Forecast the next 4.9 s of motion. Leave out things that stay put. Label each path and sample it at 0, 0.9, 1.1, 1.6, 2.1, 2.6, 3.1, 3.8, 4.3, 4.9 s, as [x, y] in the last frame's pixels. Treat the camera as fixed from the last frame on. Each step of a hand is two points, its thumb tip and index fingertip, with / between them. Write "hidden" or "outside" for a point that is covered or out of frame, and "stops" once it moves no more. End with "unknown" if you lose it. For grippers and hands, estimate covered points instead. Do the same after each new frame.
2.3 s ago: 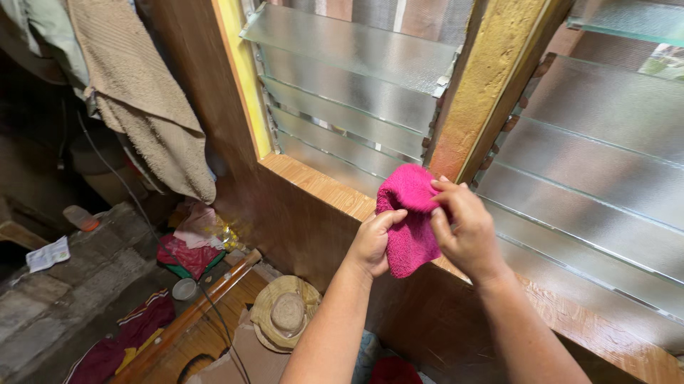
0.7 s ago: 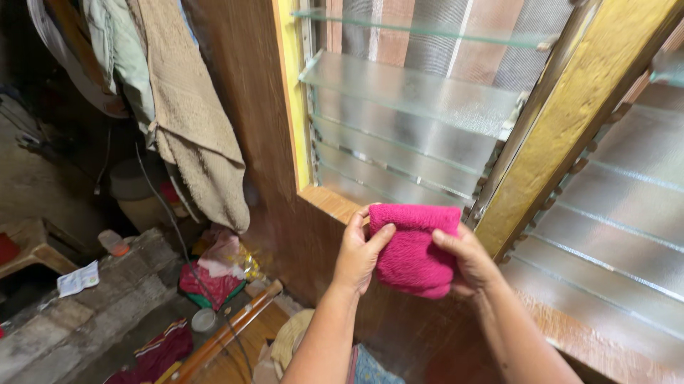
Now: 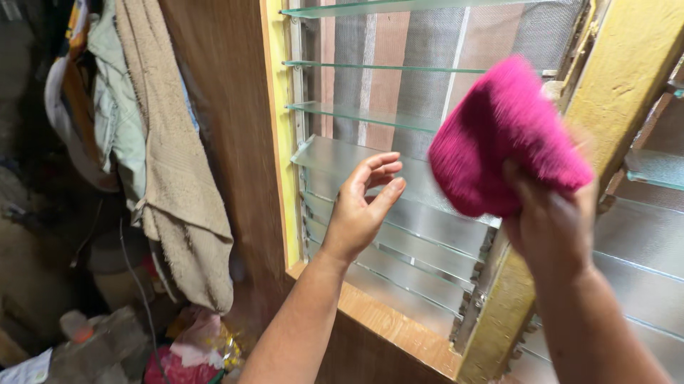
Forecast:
pink cleaning cloth: [502, 137] [451, 26] [501, 27] outside [534, 1] [520, 30] [446, 45] [327, 41] [323, 41] [449, 40]
left hand: [401, 185]/[395, 158] [359, 129]/[365, 110] [349, 123]/[356, 104] [350, 119]/[358, 104] [366, 112]/[376, 94] [388, 82]/[395, 42] [319, 82]/[318, 43] [287, 79]/[283, 43] [292, 70]/[284, 29] [367, 85]/[364, 40]
right hand: [508, 165]/[534, 131] [429, 34]/[462, 24] [489, 9]/[539, 14] [528, 6]/outside [498, 25]/[552, 21] [495, 14]/[529, 16] [425, 25]/[452, 34] [304, 21]/[330, 32] [302, 28]/[322, 26] [428, 17]/[458, 28]

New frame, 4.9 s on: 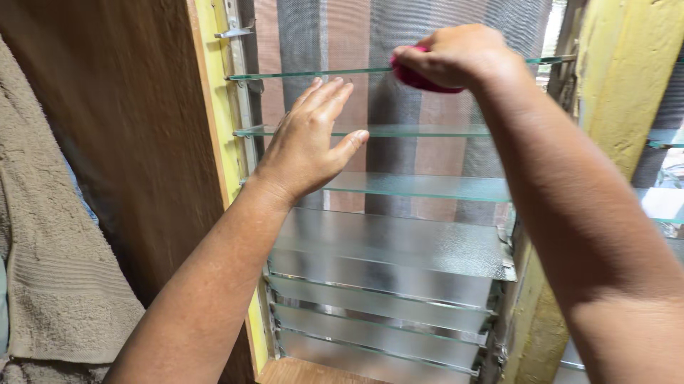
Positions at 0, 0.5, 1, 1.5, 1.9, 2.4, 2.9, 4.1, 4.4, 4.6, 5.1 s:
pink cleaning cloth: [417, 75] [458, 83] [412, 76] [283, 81] [268, 87] [405, 82] [475, 59] [510, 71] [494, 68] [412, 73] [299, 75]
left hand: [363, 135]/[347, 84] [385, 161]/[369, 110] [288, 149]/[272, 100] [230, 144]/[209, 95] [268, 149]/[253, 100] [346, 153]/[335, 102] [390, 159]/[376, 109] [383, 159]/[370, 107] [365, 159]/[352, 106] [315, 151]/[300, 101] [234, 158]/[214, 111]
right hand: [398, 53]/[419, 61] [450, 62]/[484, 73] [388, 49]/[420, 60] [258, 54]/[294, 67] [240, 70]/[272, 83] [389, 62]/[422, 71] [463, 65]/[483, 73] [583, 23]/[539, 38] [563, 16]/[525, 32] [471, 25]/[452, 36] [335, 42]/[330, 52]

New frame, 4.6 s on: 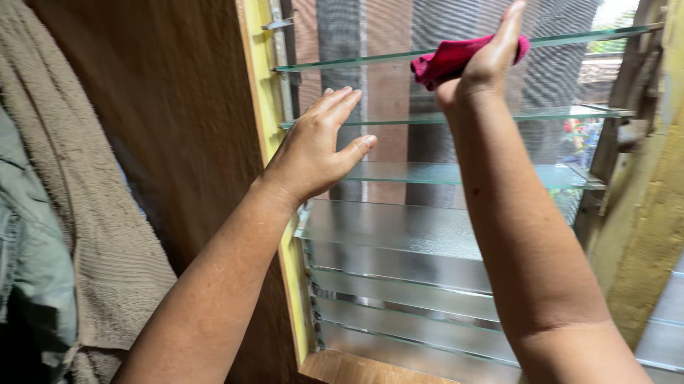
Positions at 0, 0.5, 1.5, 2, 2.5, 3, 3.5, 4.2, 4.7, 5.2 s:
pink cleaning cloth: [457, 59] [340, 66] [471, 61] [560, 58] [510, 65] [375, 77] [317, 87] [397, 101] [354, 121] [290, 116]
left hand: [372, 141]/[355, 91] [290, 150]/[270, 104] [395, 153]/[380, 106] [447, 159]/[430, 109] [420, 163]/[404, 114] [329, 159]/[312, 115] [284, 163]/[265, 124] [329, 172]/[313, 134] [309, 177]/[292, 139] [272, 174]/[253, 137]
right hand: [528, 5]/[501, 18] [381, 30]/[370, 41] unknown

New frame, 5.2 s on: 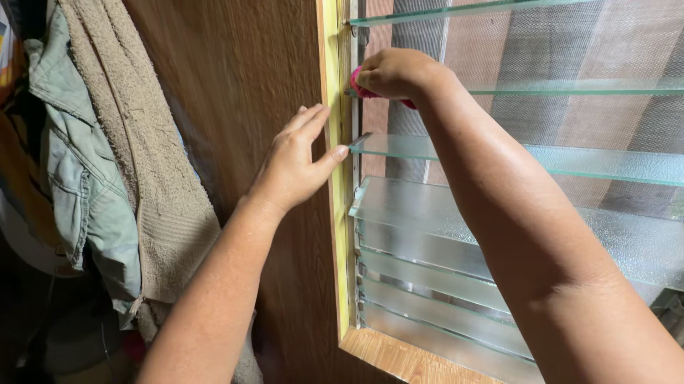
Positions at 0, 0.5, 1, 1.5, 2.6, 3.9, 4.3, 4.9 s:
pink cleaning cloth: [364, 85] [433, 81] [468, 81] [654, 86] outside outside outside outside
left hand: [343, 149]/[325, 107] [366, 160]/[348, 116] [438, 157]/[423, 109] [539, 179]/[528, 124] [518, 215]/[507, 156] [540, 221]/[527, 159] [533, 224]/[522, 163] [503, 220]/[489, 163]
right hand: [356, 78]/[363, 87] [356, 85]/[377, 94] [461, 89]/[467, 101] [646, 90]/[658, 109] [660, 82]/outside outside outside outside

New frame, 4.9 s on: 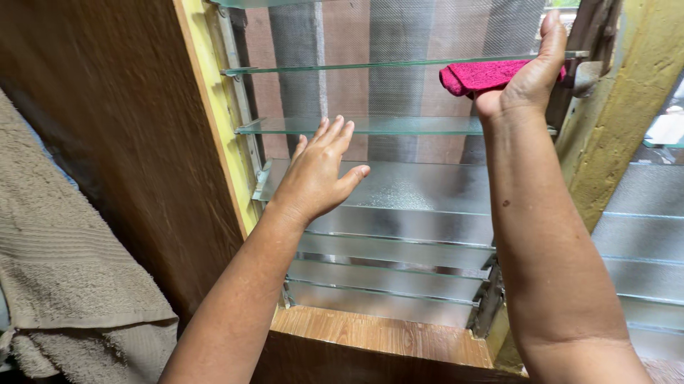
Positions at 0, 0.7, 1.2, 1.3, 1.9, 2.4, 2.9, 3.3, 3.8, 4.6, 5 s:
pink cleaning cloth: [494, 76] [312, 85] [287, 85] [321, 81] [519, 87] [523, 122] [485, 123] [457, 115] [450, 115] [486, 111] [487, 118]
left hand: [366, 171]/[348, 123] [268, 186]/[243, 140] [260, 188]/[236, 140] [275, 183]/[251, 135] [356, 187]/[338, 139] [380, 185]/[364, 137] [376, 182]/[360, 136] [373, 186]/[358, 139] [380, 185]/[364, 137] [407, 193]/[391, 143] [408, 203]/[391, 154]
right hand: [559, 14]/[530, 4] [338, 37]/[323, 30] [328, 33]/[315, 31] [369, 27]/[351, 20] [591, 43]/[560, 33] [560, 102]/[552, 85] [450, 145]/[458, 116] [406, 125]/[435, 140] [412, 128]/[433, 139] [446, 118]/[462, 126] [451, 121]/[480, 149]

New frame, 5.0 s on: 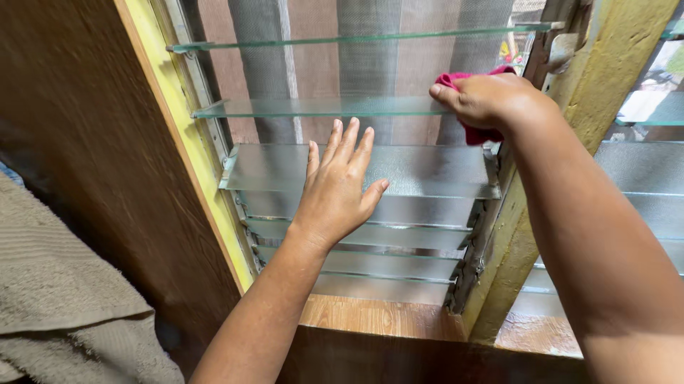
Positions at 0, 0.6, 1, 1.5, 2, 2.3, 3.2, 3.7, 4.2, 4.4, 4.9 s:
pink cleaning cloth: [472, 87] [439, 86] [344, 101] [250, 105] [241, 95] [250, 95] [395, 97] [460, 89] [483, 97] [480, 106] [563, 120]
left hand: [386, 183]/[367, 129] [356, 192]/[341, 136] [309, 197]/[288, 143] [249, 200]/[218, 154] [227, 202]/[191, 153] [235, 202]/[197, 152] [344, 202]/[318, 146] [373, 209]/[346, 154] [376, 231]/[349, 181] [385, 236]/[357, 185] [437, 254]/[403, 201]
right hand: [434, 91]/[464, 122] [390, 87]/[414, 109] [317, 106]/[316, 97] [226, 124]/[227, 113] [197, 118]/[219, 110] [187, 108]/[222, 117] [355, 100]/[382, 111] [423, 83]/[443, 97] [446, 94]/[479, 108] [454, 117]/[491, 129] [591, 151]/[550, 132]

